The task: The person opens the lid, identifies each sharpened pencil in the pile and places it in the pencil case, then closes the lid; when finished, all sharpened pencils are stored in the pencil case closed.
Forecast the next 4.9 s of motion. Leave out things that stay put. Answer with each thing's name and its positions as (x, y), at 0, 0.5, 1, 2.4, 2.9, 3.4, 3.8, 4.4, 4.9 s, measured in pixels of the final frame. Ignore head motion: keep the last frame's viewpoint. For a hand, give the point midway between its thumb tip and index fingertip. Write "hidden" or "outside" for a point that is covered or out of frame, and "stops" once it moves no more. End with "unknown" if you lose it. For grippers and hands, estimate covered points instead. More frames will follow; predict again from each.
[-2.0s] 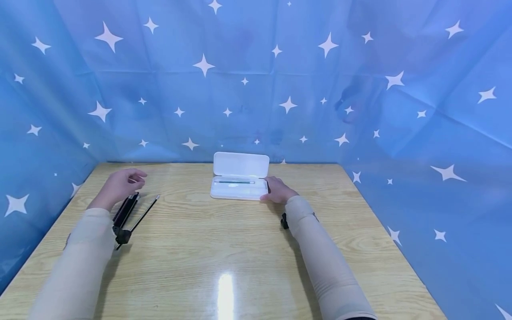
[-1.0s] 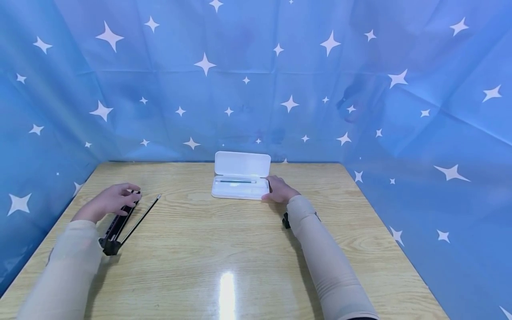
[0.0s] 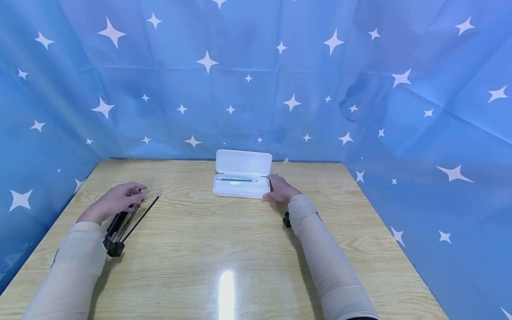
black sharpened pencil: (131, 216) (132, 217) (134, 215) (133, 207) (136, 204) (141, 200) (144, 196) (152, 185) (156, 180)
left hand: (153, 192) (146, 200) (143, 204) (146, 198) (151, 193) (156, 188) (158, 183) (163, 172) (166, 167)

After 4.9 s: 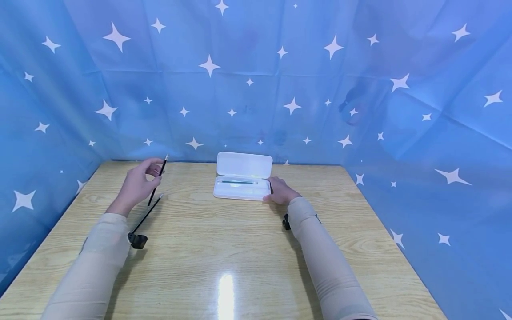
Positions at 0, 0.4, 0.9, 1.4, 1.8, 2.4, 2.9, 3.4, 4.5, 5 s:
black sharpened pencil: (158, 181) (164, 178) (171, 175) (176, 172) (180, 170) (188, 168) (196, 165) (203, 162) (218, 161) (221, 165)
left hand: (168, 169) (173, 167) (178, 164) (181, 162) (185, 160) (193, 158) (201, 157) (209, 152) (223, 153) (227, 157)

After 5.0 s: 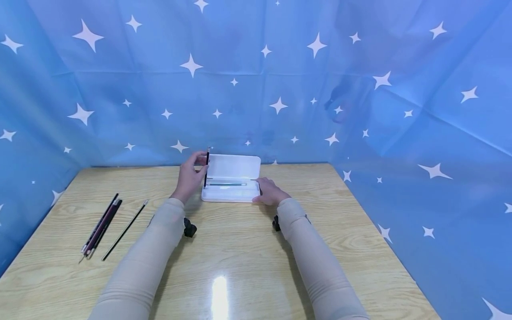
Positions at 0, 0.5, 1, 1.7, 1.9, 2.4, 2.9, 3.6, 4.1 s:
black sharpened pencil: (206, 169) (217, 168) (235, 175) (228, 187) stops
left hand: (214, 159) (227, 164) (241, 177) (236, 179) (228, 177) (211, 175) (197, 176) (174, 178) (158, 181)

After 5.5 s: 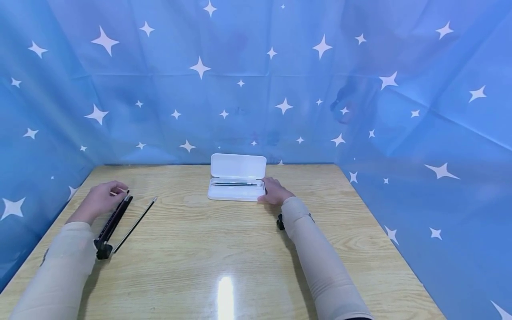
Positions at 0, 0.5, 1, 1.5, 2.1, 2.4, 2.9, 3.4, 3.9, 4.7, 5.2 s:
dark sharpened pencil with lettering: (113, 221) (113, 221) (113, 221) (113, 221) (114, 220) (113, 220) (120, 220) (123, 220) (124, 216) (129, 202) (135, 192)
black unsharpened pencil: (117, 221) (117, 222) (127, 221) stops
left hand: (133, 192) (137, 194) (146, 193) (133, 193) (138, 197) (130, 199) (133, 210) (134, 211) (134, 209) (143, 192) (147, 181)

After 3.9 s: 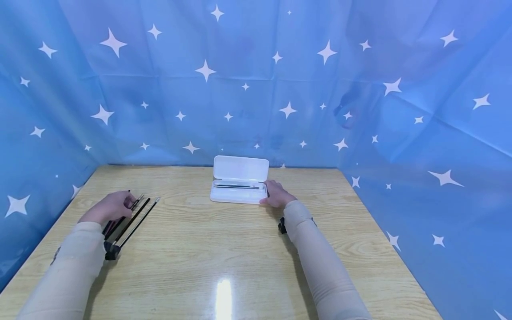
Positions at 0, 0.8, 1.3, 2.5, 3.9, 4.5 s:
dark sharpened pencil with lettering: (126, 216) (132, 203) (138, 192) (152, 180) (165, 171) (173, 170)
left hand: (136, 209) (146, 192) (150, 181) (159, 170) (171, 162) (178, 161)

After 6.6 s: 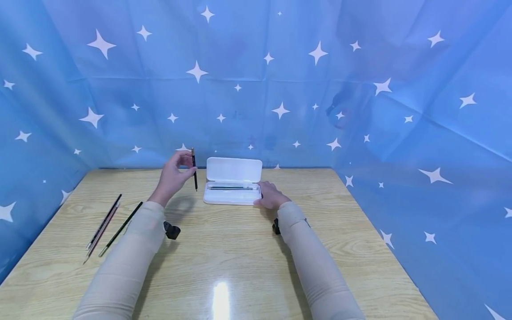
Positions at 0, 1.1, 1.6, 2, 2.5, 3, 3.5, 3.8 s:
dark sharpened pencil with lettering: (194, 169) (206, 171) (209, 173) (215, 173) (228, 175) (237, 182) (238, 187) (238, 187)
left hand: (200, 162) (211, 164) (217, 167) (225, 168) (236, 176) (243, 184) (242, 188) (237, 186)

